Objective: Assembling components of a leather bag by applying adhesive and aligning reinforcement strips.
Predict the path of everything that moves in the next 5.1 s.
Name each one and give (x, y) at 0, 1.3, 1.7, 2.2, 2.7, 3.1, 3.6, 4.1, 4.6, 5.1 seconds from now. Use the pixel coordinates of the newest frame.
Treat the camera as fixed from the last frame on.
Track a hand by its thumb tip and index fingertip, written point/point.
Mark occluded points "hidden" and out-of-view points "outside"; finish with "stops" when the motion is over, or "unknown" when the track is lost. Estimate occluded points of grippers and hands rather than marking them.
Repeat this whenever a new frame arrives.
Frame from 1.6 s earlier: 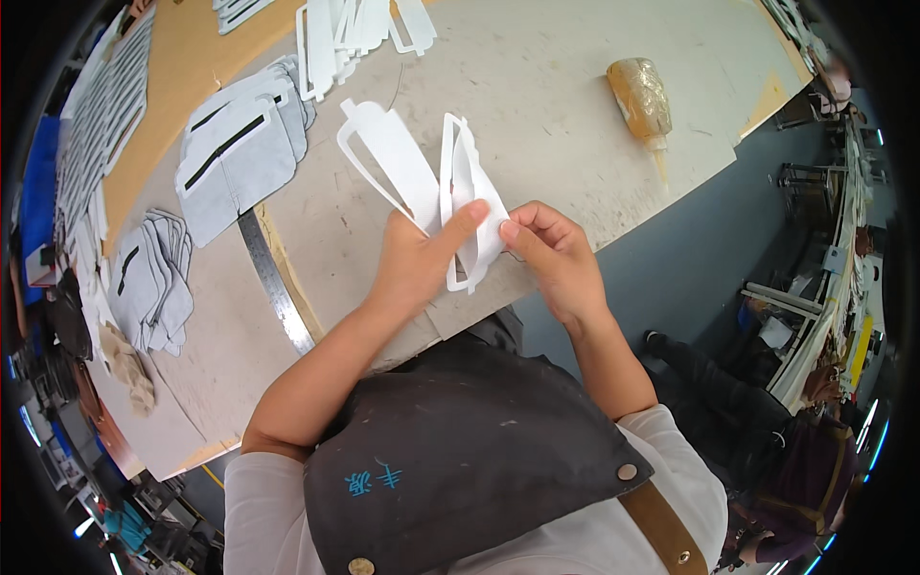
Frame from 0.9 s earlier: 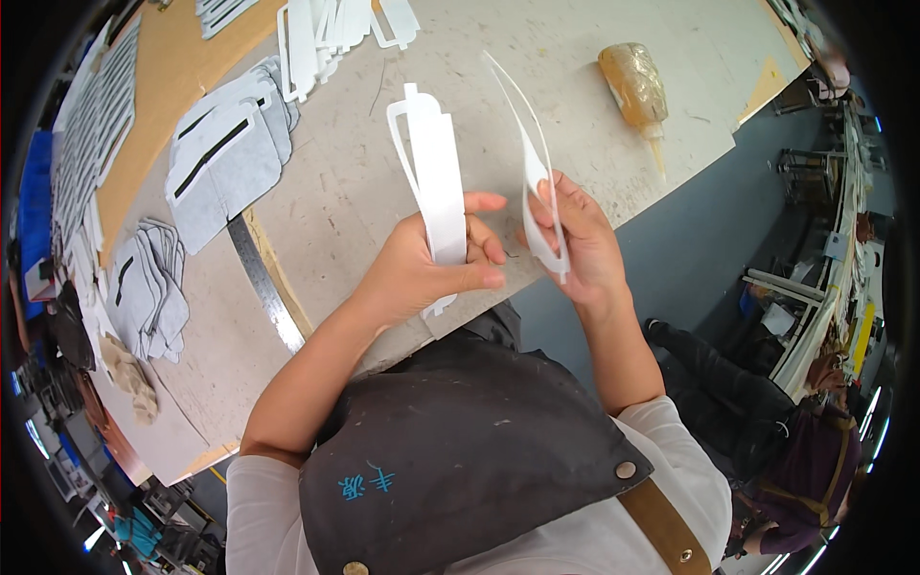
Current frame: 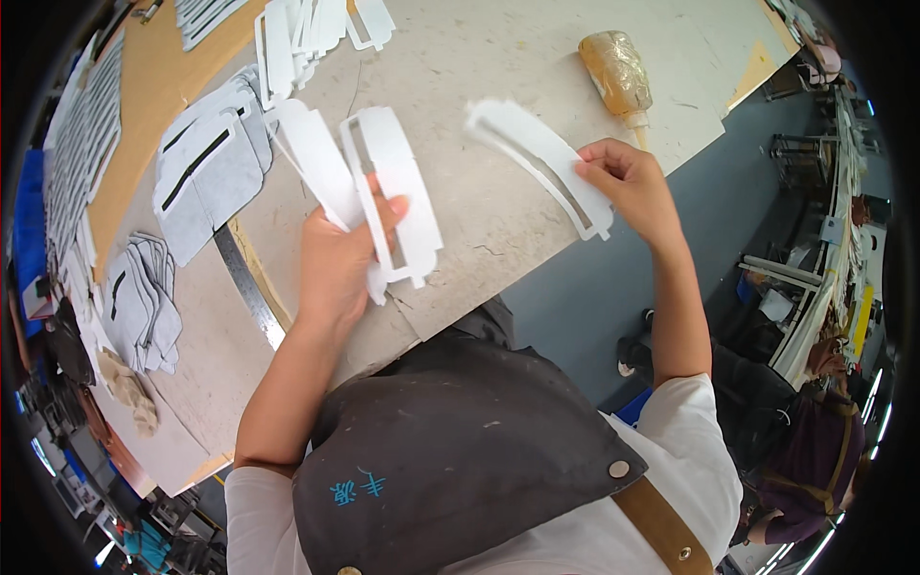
white slotted reinforcement strip: (546, 158) (549, 124) (550, 134) stops
white slotted reinforcement strip: (394, 193) (485, 156) (485, 156) (485, 156) (485, 156) (485, 156) (488, 152) (498, 153) (501, 165) (501, 165)
white slotted reinforcement strip: (321, 172) (393, 186) (409, 189) (416, 192) (522, 177) (455, 175) (442, 187) (442, 187) (436, 181) (438, 181)
white slotted reinforcement strip: (318, 172) (392, 186) (409, 191) (416, 196) (400, 211) (340, 221) (382, 229) (393, 232) (392, 231) (402, 228)
left hand: (403, 197)/(388, 188) (430, 199)/(446, 201) (461, 205)/(456, 193) (453, 215)/(446, 215) (402, 228)/(378, 191) (367, 211)/(388, 206) (420, 239)/(408, 231) (419, 238)/(419, 232) (379, 246)/(387, 244) (398, 233)/(400, 244)
right hand: (581, 162)/(581, 161) (565, 201)/(554, 155) (466, 241)/(473, 239) (457, 228)/(459, 229) (646, 140)/(633, 167) (500, 191)/(498, 180) (515, 214)/(502, 181) (522, 218)/(505, 184) (466, 258)/(454, 230) (483, 251)/(462, 223)

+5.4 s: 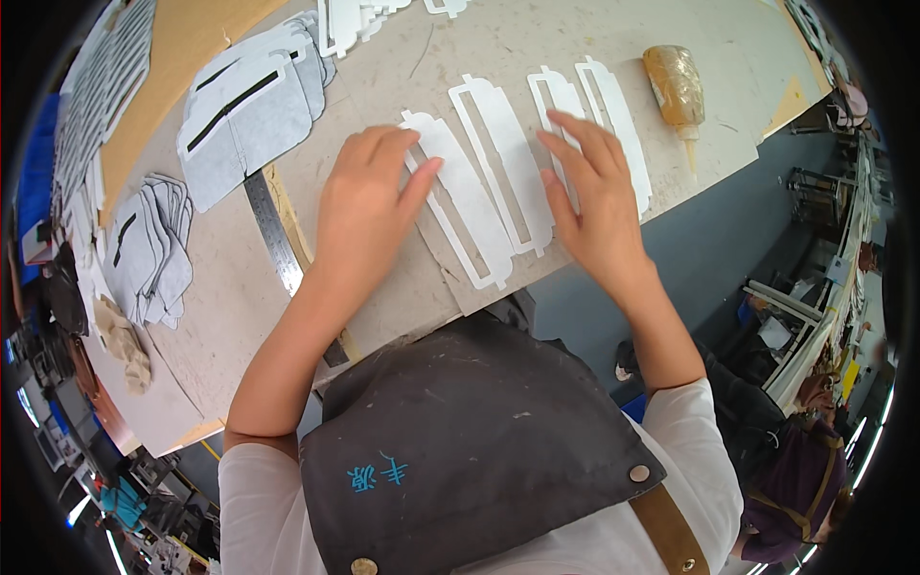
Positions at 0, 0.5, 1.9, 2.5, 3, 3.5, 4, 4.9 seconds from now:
amber glue squeeze bottle: (674, 88) (674, 88) (674, 88) (674, 88) (654, 38) (527, 30) (516, 29) (538, 84)
left hand: (437, 176)/(413, 159) (408, 140)/(393, 115) (528, 164)/(525, 96) (544, 316)/(577, 248) (403, 182)/(413, 153) (417, 183)/(420, 156) stops
right hand: (551, 177)/(545, 144) (505, 234)/(503, 218) (563, 118)/(567, 69) (581, 136)/(587, 87) (680, 27)/(654, 14) (538, 24)/(528, 14) (518, 28)/(522, 16) (542, 83)/(539, 64)

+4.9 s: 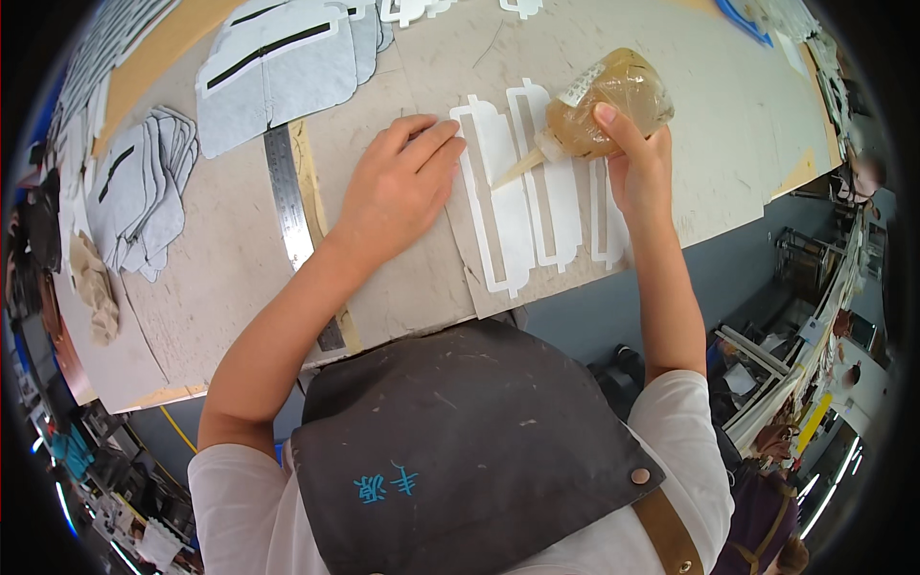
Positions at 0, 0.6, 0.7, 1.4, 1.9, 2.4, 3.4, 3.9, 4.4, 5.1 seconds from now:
amber glue squeeze bottle: (607, 108) (612, 209) (619, 218) (621, 119) (619, 195) (640, 105) (587, 104) (602, 190) (612, 215) (630, 83)
left hand: (445, 167)/(458, 142) (442, 160)/(457, 126) (443, 162)/(456, 126) (443, 170)/(449, 137) (441, 163)/(447, 132) (444, 167)/(445, 135) (430, 160)/(446, 138) (428, 152)/(440, 133) (426, 151)/(440, 132) (427, 161)/(442, 138)
right hand: (601, 106)/(596, 86) (608, 214)/(602, 168) (631, 216)/(605, 164) (612, 120)/(612, 97) (606, 204)/(606, 158) (638, 100)/(637, 75) (580, 104)/(582, 81) (589, 192)/(590, 162) (596, 223)/(605, 183) (624, 76)/(626, 60)

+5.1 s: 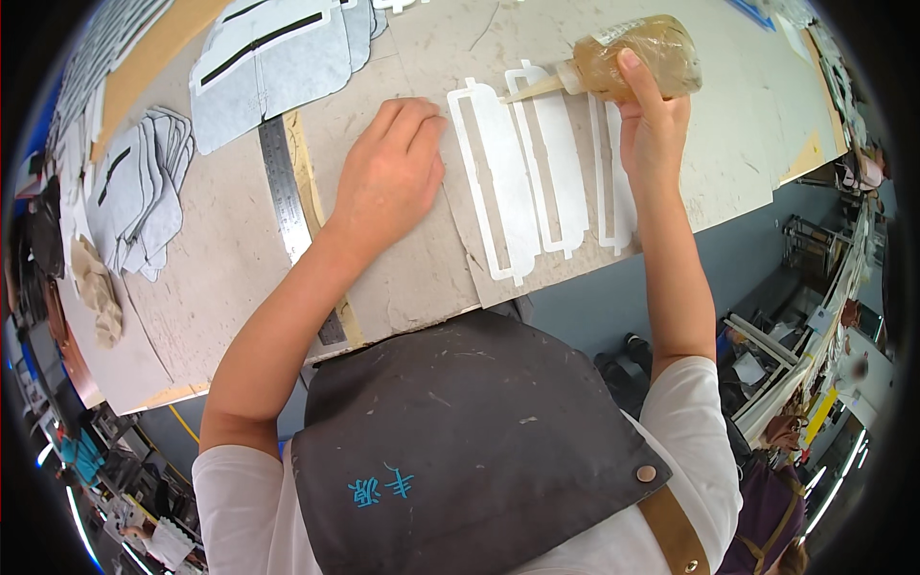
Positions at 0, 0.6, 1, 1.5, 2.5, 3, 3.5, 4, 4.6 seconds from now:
amber glue squeeze bottle: (634, 62) (647, 151) (676, 104) (643, 34) (663, 168) (660, 62) (633, 44) (646, 106) (660, 178)
right hand: (627, 55)/(628, 40) (642, 150)/(640, 120) (678, 98)/(664, 80) (640, 22)/(641, 13) (660, 167)/(658, 136) (661, 53)/(659, 38) (628, 33)/(628, 20) (639, 100)/(637, 85) (653, 181)/(653, 154)

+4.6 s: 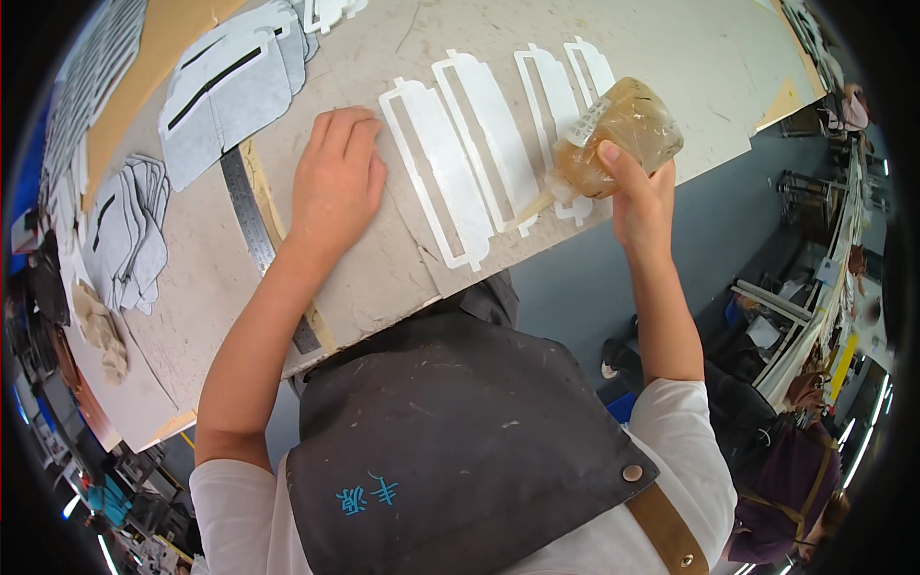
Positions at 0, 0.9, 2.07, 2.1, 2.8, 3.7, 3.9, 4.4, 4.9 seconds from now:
amber glue squeeze bottle: (615, 139) (607, 20) (662, 59) (663, 52) (651, 49) (664, 151) (678, 99) (641, 31) (642, 32)
right hand: (606, 143)/(606, 118) (599, 13)/(601, 0) (663, 57)/(653, 44) (662, 46)/(654, 34) (650, 38)/(645, 28) (664, 141)/(656, 116) (677, 93)/(664, 75) (634, 17)/(635, 13) (638, 21)/(638, 12)

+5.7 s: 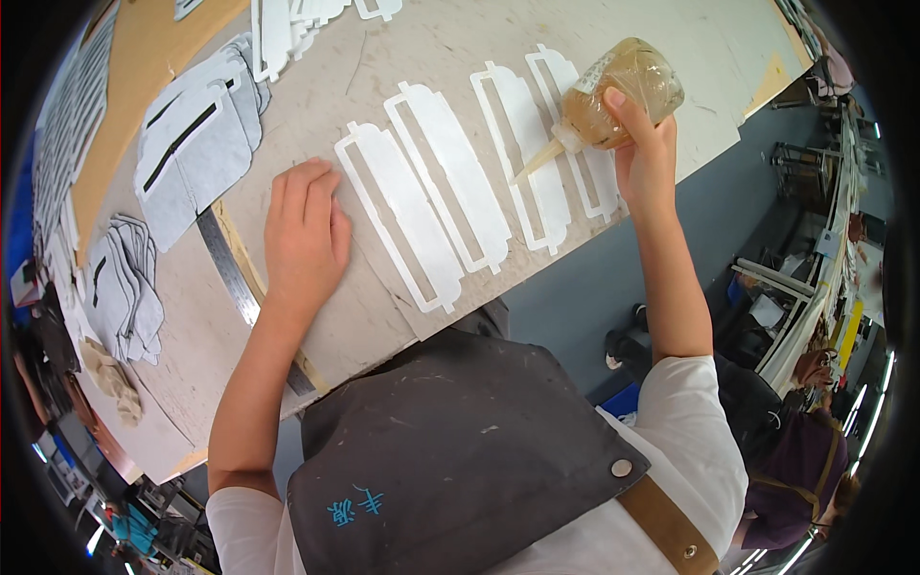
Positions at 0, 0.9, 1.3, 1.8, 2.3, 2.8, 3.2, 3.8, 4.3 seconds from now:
amber glue squeeze bottle: (620, 96) (635, 161) (654, 56) (648, 67) (661, 137) (663, 118) (665, 150) (659, 30) (664, 47)
right hand: (611, 93)/(611, 70) (632, 163)/(630, 125) (653, 48)/(652, 31) (644, 58)/(642, 43) (660, 132)/(658, 105) (663, 114)/(658, 93) (666, 145)/(661, 119) (655, 13)/(657, 6) (662, 39)/(660, 28)

